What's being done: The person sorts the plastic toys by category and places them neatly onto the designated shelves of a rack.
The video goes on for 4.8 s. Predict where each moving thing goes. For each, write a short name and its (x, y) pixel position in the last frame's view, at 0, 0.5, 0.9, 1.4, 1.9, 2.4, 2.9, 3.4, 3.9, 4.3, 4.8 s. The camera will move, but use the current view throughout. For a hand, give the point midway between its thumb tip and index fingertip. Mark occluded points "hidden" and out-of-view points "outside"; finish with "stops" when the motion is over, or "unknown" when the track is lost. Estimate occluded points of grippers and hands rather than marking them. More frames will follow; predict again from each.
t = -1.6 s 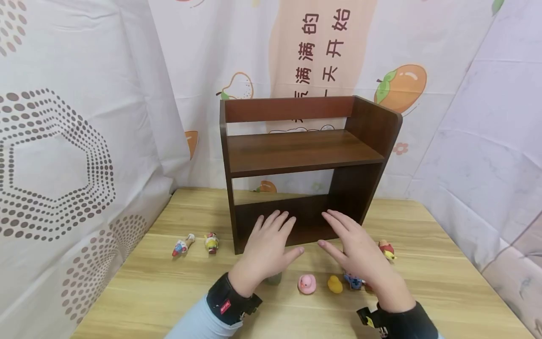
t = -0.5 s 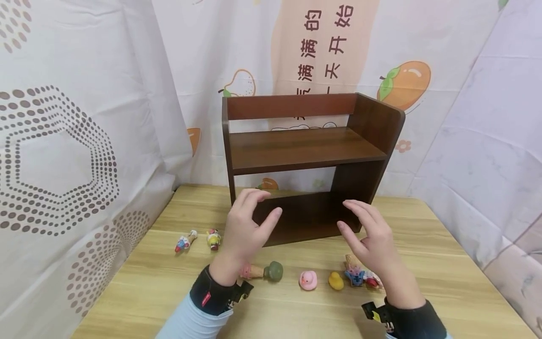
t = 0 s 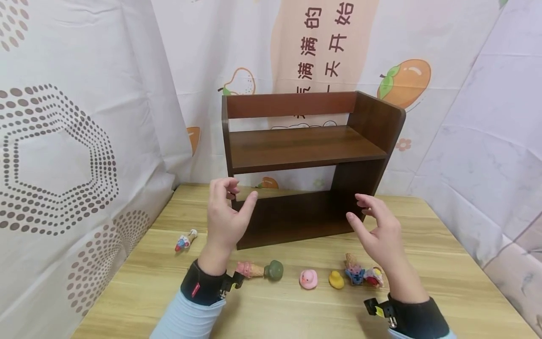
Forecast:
left hand: (250, 189) (237, 181) (234, 179) (238, 182) (240, 184) (240, 184) (240, 184) (238, 185) stops
right hand: (358, 206) (370, 199) (376, 194) (386, 186) (387, 178) (379, 176) (378, 179) (379, 181) (380, 182) (380, 183) (381, 187)

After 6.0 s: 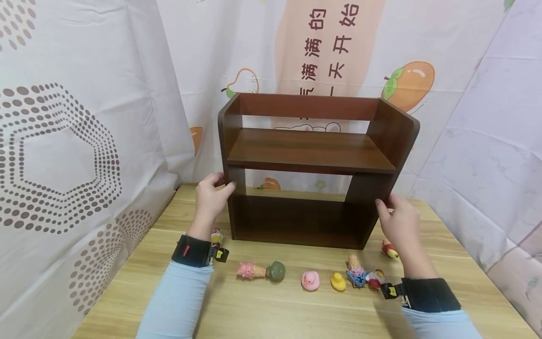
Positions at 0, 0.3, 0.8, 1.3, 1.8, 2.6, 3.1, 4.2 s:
left hand: (235, 181) (236, 180) (236, 178) (236, 178) (238, 177) (235, 182) (229, 188) (203, 192)

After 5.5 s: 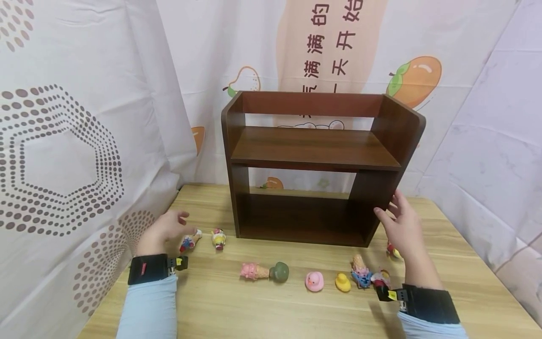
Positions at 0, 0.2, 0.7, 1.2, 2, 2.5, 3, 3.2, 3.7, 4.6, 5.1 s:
blue and white ice cream toy with red top: (190, 241) (190, 241) (190, 241) (193, 239) (195, 232) (193, 216) (192, 207) (192, 204) (193, 199) (198, 200) (203, 203)
left hand: (195, 225) (195, 230) (193, 238) (196, 243) (200, 237) (198, 218) (196, 208) (196, 206) (196, 201) (201, 201) (206, 204)

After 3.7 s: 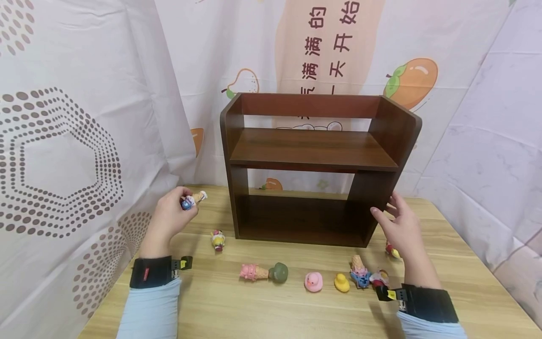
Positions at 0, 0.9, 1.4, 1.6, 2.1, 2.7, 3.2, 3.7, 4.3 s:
blue and white ice cream toy with red top: (192, 201) (197, 201) (202, 204) (206, 204) (215, 207) (232, 215) (246, 223) (251, 222) (254, 215)
left hand: (195, 202) (200, 202) (205, 205) (209, 206) (218, 209) (237, 215) (251, 225) (256, 223) (258, 214)

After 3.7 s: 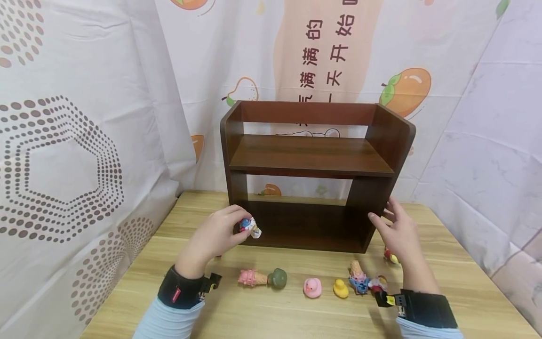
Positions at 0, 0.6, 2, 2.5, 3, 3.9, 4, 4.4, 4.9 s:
blue and white ice cream toy with red top: (250, 226) (253, 219) (253, 178) (253, 162) (253, 152) (255, 148) stops
left hand: (255, 228) (257, 218) (257, 175) (258, 159) (257, 150) (256, 144) (257, 144) (259, 143) (261, 140)

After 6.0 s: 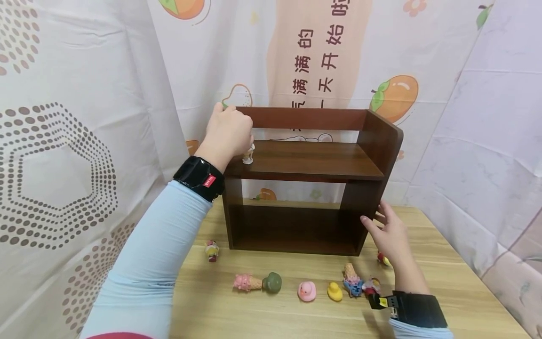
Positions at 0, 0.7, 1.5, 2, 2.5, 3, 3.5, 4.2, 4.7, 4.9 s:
left hand: (251, 134) (247, 139) (249, 137) (249, 129) (244, 125) (230, 131) (215, 148) (200, 176) (201, 191) (203, 194)

